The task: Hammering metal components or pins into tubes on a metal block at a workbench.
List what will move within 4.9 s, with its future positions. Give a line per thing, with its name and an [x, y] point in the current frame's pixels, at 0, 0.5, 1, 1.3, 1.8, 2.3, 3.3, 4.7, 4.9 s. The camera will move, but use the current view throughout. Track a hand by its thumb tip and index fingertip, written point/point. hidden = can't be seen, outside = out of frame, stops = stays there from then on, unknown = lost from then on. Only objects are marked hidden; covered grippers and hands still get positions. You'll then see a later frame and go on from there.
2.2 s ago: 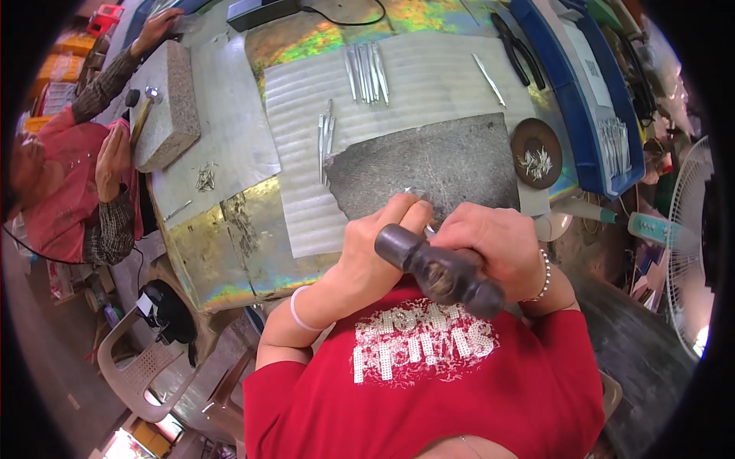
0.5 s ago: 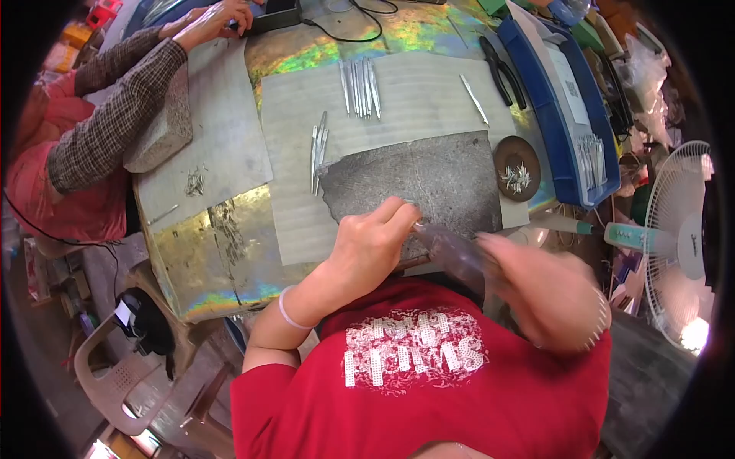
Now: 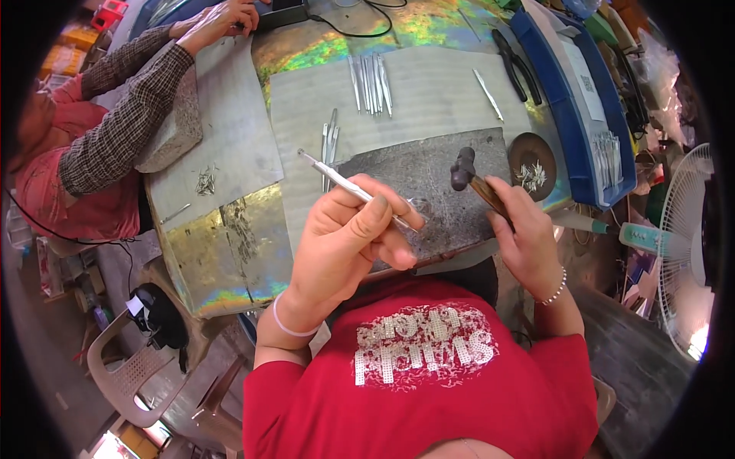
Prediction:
ball-peen hammer with wooden handle: [481, 188] [469, 169] stops
slim tapered silver metal piece: [356, 189] [388, 164] [391, 187] [399, 191] [444, 209] [448, 222] [454, 230] [420, 218] [364, 204]
slim tapered silver metal piece: [488, 94] [488, 94] [488, 94] [516, 96] [473, 211] [462, 214] [460, 222] [478, 197] [505, 104]
left hand: [375, 200]/[395, 206] [405, 179]/[411, 172] [401, 191]/[408, 180] [402, 191]/[416, 181] [441, 223]/[446, 197] [439, 243]/[439, 227] [461, 201]/[459, 202] [433, 223]/[426, 211] [384, 219]/[372, 206]
right hand: [495, 217]/[493, 179] [486, 202]/[483, 167] [478, 82]/[483, 78] [503, 84]/[502, 78] [471, 205]/[465, 194] [455, 224]/[454, 210] [463, 172]/[473, 189] [482, 146]/[477, 165] [487, 61]/[490, 72]

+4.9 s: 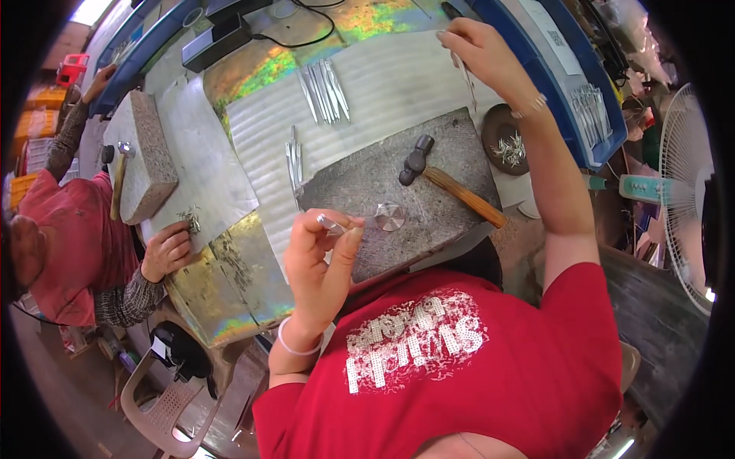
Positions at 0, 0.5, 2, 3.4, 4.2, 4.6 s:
ball-peen hammer with wooden handle: [444, 182] [444, 182] [448, 193] [474, 244] [452, 268] [449, 276]
slim tapered silver metal piece: [333, 225] [342, 234] [348, 222] [407, 233] [404, 228] [402, 228]
slim tapered silver metal piece: [469, 80] [439, 62] stops
left hand: [355, 235]/[341, 226] [366, 238]/[361, 228] [374, 220]/[375, 217] [395, 232]/[396, 225] [394, 235]/[397, 221] [394, 229]/[398, 223]
right hand: [440, 38]/[447, 49] [445, 99]/[449, 80] [463, 216]/[462, 190] [474, 282]/[472, 241] [482, 288]/[467, 251] [515, 320]/[511, 284]

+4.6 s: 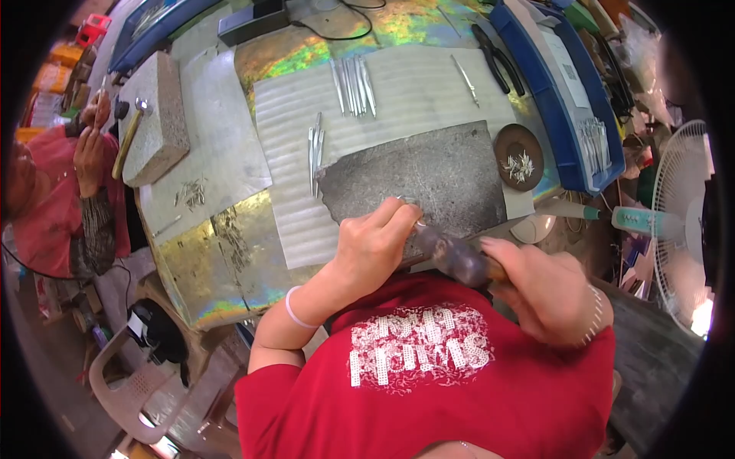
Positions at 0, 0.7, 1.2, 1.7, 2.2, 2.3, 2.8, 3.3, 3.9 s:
ball-peen hammer with wooden handle: [472, 264] [459, 169] [465, 173] stops
slim tapered silver metal piece: [418, 224] [370, 199] [393, 214] [411, 231] [448, 221] [454, 227] [466, 237] [459, 230] [463, 245]
slim tapered silver metal piece: [465, 79] [465, 79] [465, 79] [490, 103] [470, 227] [468, 228] [479, 235] [471, 229] [470, 240]
left hand: [409, 224]/[415, 218] [382, 206]/[396, 206] [418, 231]/[412, 201] [418, 240]/[421, 211] [441, 237]/[447, 221] [445, 242]/[448, 228] [456, 250]/[459, 234] [455, 253]/[451, 247] [481, 235]/[467, 232]
right hand: [526, 314]/[529, 275] [474, 200]/[472, 167] [482, 92]/[483, 80] [490, 100]/[490, 100] [466, 230]/[467, 218] [466, 230]/[468, 218] [471, 239]/[479, 222] [466, 232]/[472, 225] [476, 184]/[479, 198]

